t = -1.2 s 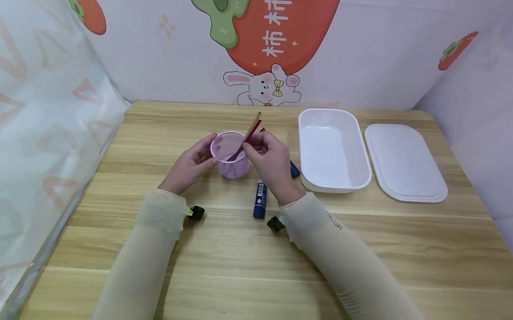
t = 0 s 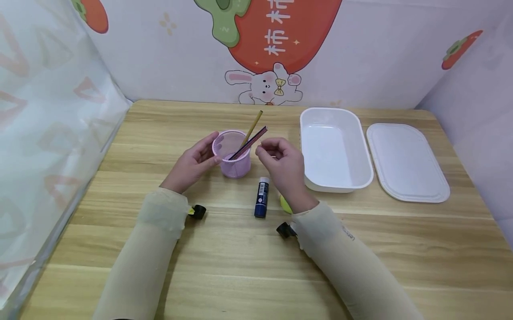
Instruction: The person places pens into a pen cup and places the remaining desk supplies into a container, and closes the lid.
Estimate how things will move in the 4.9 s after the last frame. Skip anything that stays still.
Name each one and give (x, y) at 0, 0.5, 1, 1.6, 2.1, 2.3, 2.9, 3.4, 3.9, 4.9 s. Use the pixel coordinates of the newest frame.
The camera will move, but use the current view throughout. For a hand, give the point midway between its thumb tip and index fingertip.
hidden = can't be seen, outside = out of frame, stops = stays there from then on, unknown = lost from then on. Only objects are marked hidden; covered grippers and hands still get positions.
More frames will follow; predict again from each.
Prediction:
left hand: (218, 145) (219, 145) (218, 145) (218, 145) (217, 141) (216, 139) (224, 144) (240, 161) (253, 170) (260, 187)
right hand: (259, 146) (269, 156) (290, 164) (323, 160) (338, 153) (342, 151) (358, 146) (366, 143) (365, 146) (365, 147)

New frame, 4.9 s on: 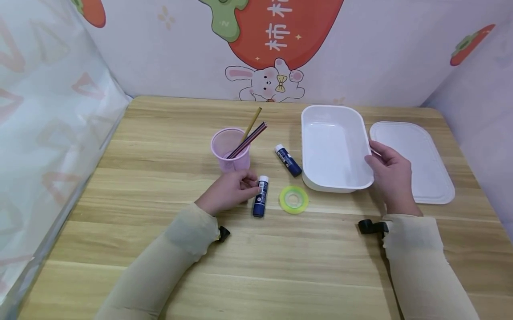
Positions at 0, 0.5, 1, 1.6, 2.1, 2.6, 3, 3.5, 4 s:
blue glue stick with white end: (261, 196) (261, 196) (258, 195) (258, 192) (262, 188) (272, 178) (285, 167) (308, 152) (322, 148)
left hand: (260, 187) (263, 193) (261, 195) (259, 189) (263, 186) (273, 174) (286, 162) (310, 147) (323, 142)

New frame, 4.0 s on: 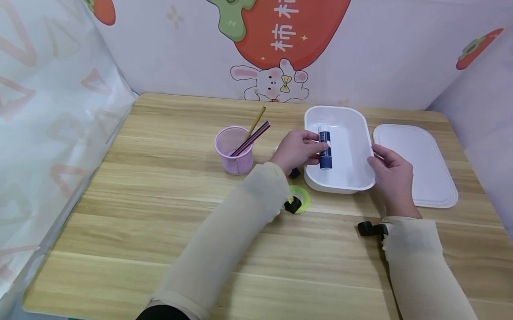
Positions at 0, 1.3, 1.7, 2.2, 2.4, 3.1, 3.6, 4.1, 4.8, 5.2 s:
blue glue stick with white end: (325, 148) (347, 162) (353, 167) (336, 168) stops
blue glue stick with white end: (295, 172) (295, 172) (295, 172) (295, 172) (295, 172) (295, 172) (295, 172) (295, 172) (289, 162) (287, 161)
left hand: (327, 142) (350, 159) (353, 162) (358, 154) (356, 149) (323, 134) (305, 138) (294, 144) (288, 149) (288, 149)

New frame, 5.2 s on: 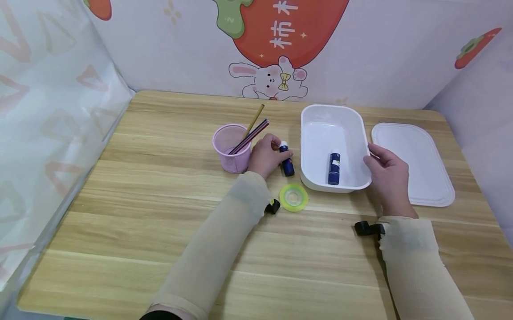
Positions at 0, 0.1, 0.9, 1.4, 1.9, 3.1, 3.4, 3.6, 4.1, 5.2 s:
blue glue stick with white end: (286, 159) (285, 158) (283, 159) (282, 159) (288, 153) (308, 148) (316, 148) (323, 147) (335, 150) (340, 160)
left hand: (286, 148) (285, 148) (286, 151) (285, 150) (290, 144) (311, 137) (319, 137) (325, 137) (336, 138) (343, 149)

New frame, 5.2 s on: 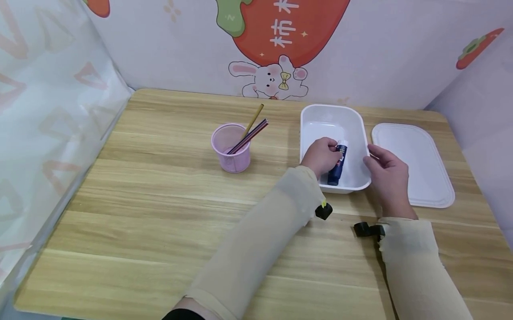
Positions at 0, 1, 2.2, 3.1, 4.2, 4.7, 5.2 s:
left hand: (342, 149) (341, 134) (299, 145) (293, 170) (290, 187) stops

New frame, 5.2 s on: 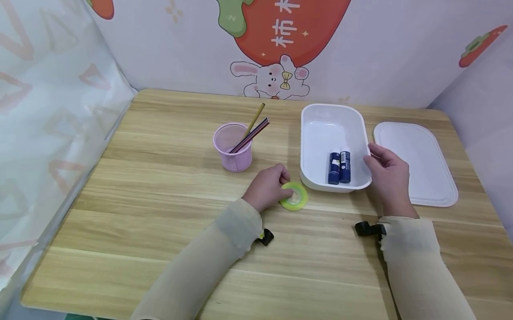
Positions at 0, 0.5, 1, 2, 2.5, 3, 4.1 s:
yellow-green tape roll: (293, 196) (292, 198) (290, 197) (287, 160) (292, 149) (297, 143) (309, 138)
left hand: (291, 187) (293, 189) (291, 188) (279, 154) (283, 146) (288, 139) (306, 128)

